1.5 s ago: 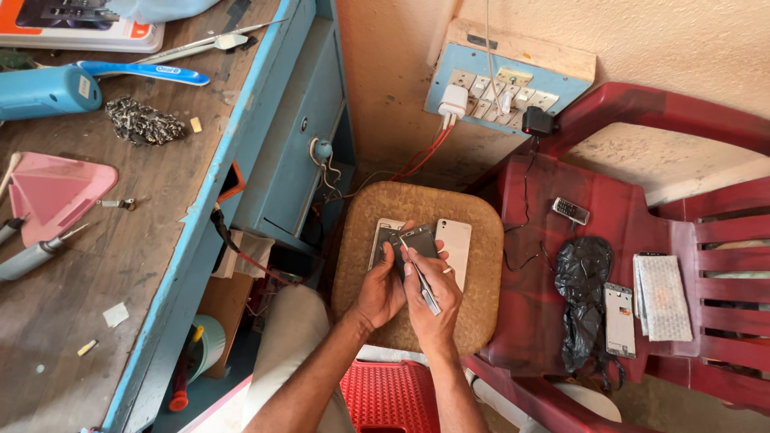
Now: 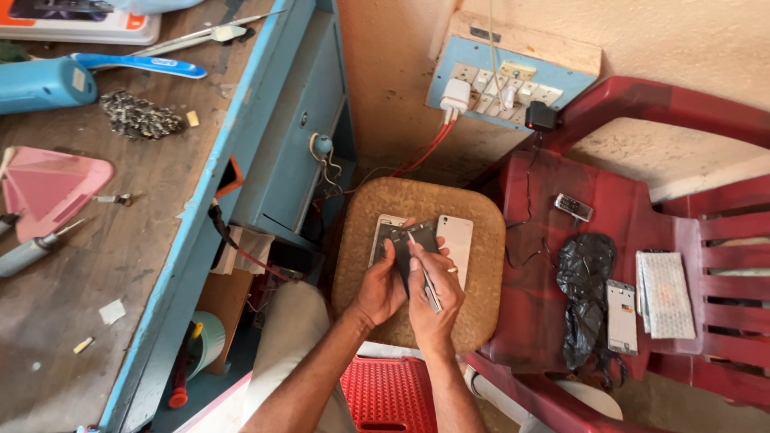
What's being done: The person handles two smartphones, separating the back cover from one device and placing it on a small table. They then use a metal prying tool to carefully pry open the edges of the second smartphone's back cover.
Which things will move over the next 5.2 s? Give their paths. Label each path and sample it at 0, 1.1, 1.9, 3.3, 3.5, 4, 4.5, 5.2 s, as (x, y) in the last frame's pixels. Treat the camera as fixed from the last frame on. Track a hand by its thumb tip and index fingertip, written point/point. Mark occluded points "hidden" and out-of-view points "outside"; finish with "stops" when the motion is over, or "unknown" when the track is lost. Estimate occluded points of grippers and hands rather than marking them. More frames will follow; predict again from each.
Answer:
metal prying tool: (425, 274) (410, 277) (408, 275) (412, 273) (410, 272) (410, 272) (435, 267) (430, 268)
right hand: (414, 264)/(416, 248) (403, 271)/(401, 253) (401, 271)/(401, 251) (406, 270)/(406, 249) (403, 272)/(403, 250) (401, 267)/(402, 250) (423, 254)/(427, 241) (420, 256)/(421, 244)

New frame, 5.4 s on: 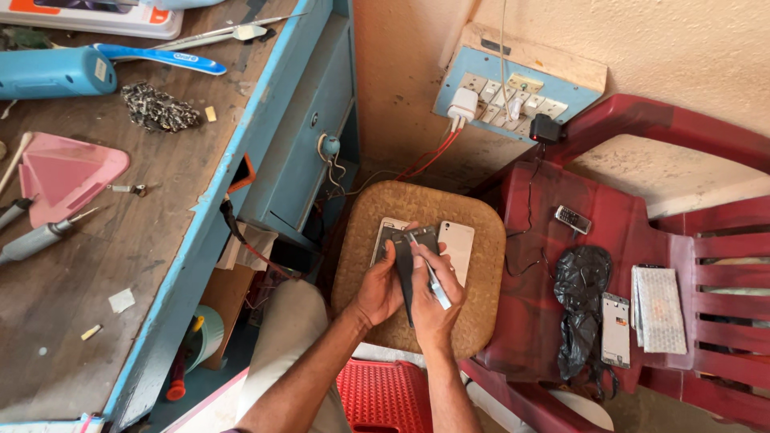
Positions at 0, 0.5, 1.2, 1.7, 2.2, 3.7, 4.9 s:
dark smartphone body: (417, 269) (417, 268) (430, 276) (470, 273) (468, 259) (455, 248) (462, 247)
metal prying tool: (430, 272) (428, 274) (448, 271) (499, 263) (491, 253) (475, 244) (478, 244)
left hand: (385, 240)/(418, 223) (387, 240)/(419, 223) (393, 239)/(426, 216) (429, 232)/(463, 204) (429, 219)/(464, 196) (419, 220)/(448, 198) (423, 222)/(452, 199)
right hand: (419, 261)/(419, 247) (418, 261)/(420, 246) (434, 259)/(434, 246) (481, 253)/(481, 235) (476, 243)/(477, 224) (460, 233)/(460, 219) (462, 234)/(461, 221)

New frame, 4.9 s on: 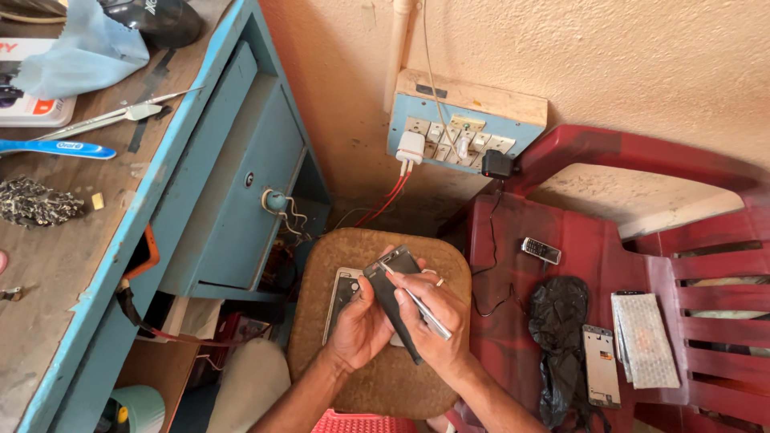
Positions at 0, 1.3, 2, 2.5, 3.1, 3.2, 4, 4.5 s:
dark smartphone body: (405, 302) (403, 326) (403, 377) (400, 380) (404, 380) (402, 376) stops
metal prying tool: (416, 301) (419, 339) (416, 402) (414, 408) (418, 406) (411, 407) stops
left hand: (359, 279)/(395, 248) (358, 309)/(399, 264) (357, 354)/(406, 314) (350, 358)/(399, 316) (353, 356)/(405, 315) (353, 352)/(402, 314) stops
right hand: (400, 290)/(396, 277) (407, 322)/(403, 305) (405, 385)/(409, 363) (401, 388)/(403, 369) (402, 387)/(403, 368) (398, 389)/(399, 370) stops

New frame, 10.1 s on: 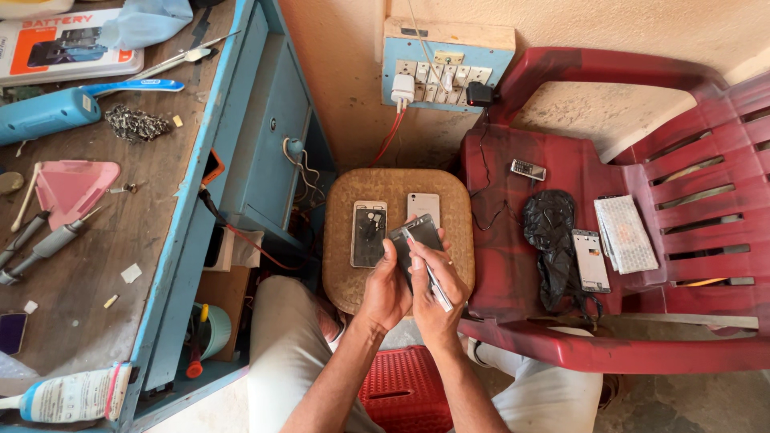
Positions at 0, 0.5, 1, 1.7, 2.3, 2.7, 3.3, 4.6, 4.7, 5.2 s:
metal prying tool: (427, 271) (409, 275) (420, 273) (409, 275) (408, 275) (412, 274) (412, 273) (415, 274) (413, 273) (440, 263)
right hand: (419, 258)/(416, 242) (401, 269)/(399, 250) (411, 266)/(411, 248) (402, 269)/(399, 252) (401, 268)/(397, 251) (403, 267)/(400, 252) (403, 264)/(402, 248) (406, 263)/(403, 248) (405, 264)/(403, 249) (429, 254)/(427, 238)

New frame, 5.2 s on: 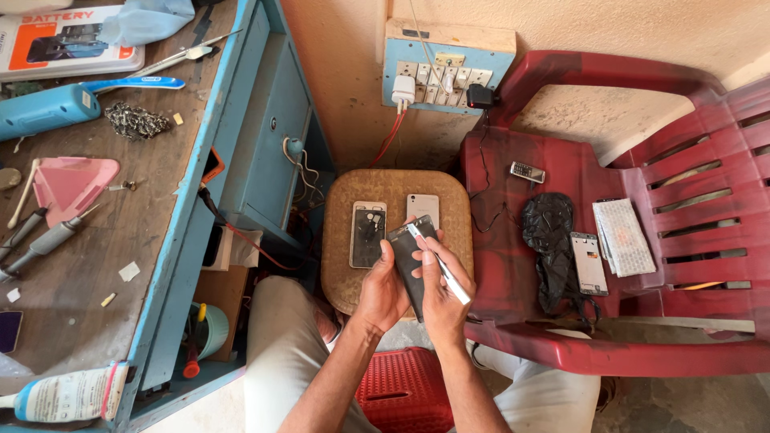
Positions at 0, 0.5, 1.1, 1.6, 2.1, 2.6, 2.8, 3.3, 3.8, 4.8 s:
metal prying tool: (439, 265) (432, 267) (436, 267) (429, 268) (428, 271) (439, 267) (433, 268) (421, 273) stops
right hand: (428, 255)/(426, 239) (420, 257)/(417, 242) (425, 257)/(421, 243) (416, 259)/(412, 244) (417, 259)/(413, 241) (429, 255)/(427, 238) (421, 256)/(421, 238) (413, 265)/(411, 246) (416, 264)/(414, 245) (417, 260)/(417, 244)

